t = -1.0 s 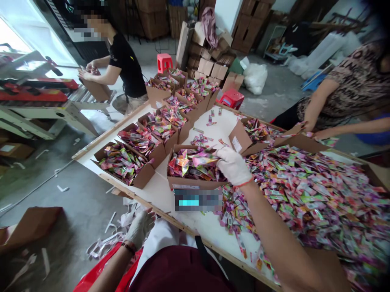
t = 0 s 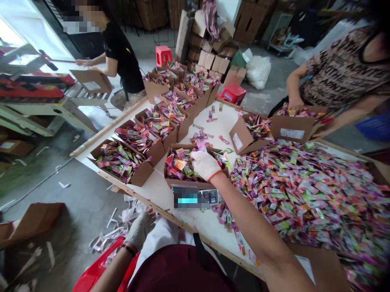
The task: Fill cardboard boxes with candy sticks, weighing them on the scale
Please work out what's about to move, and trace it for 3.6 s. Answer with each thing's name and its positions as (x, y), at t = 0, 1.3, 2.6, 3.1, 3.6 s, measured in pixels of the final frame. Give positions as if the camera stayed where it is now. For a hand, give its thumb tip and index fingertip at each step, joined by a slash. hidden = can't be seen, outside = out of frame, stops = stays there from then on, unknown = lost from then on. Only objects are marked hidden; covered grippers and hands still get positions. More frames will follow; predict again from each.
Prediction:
small bunch of candy sticks: hidden hidden (233, 153) (238, 167) (228, 155)
right hand: (195, 161)/(190, 160) (269, 177)/(264, 180) (237, 157)/(234, 153) (241, 177)/(242, 162) (232, 167)/(232, 168)

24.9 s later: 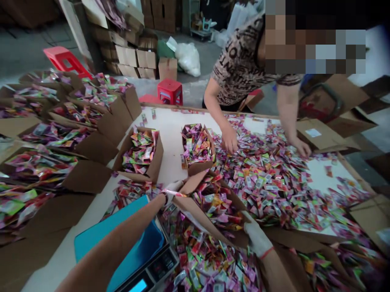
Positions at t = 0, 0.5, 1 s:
open cardboard box of candy sticks: (213, 207) (174, 221) (116, 243)

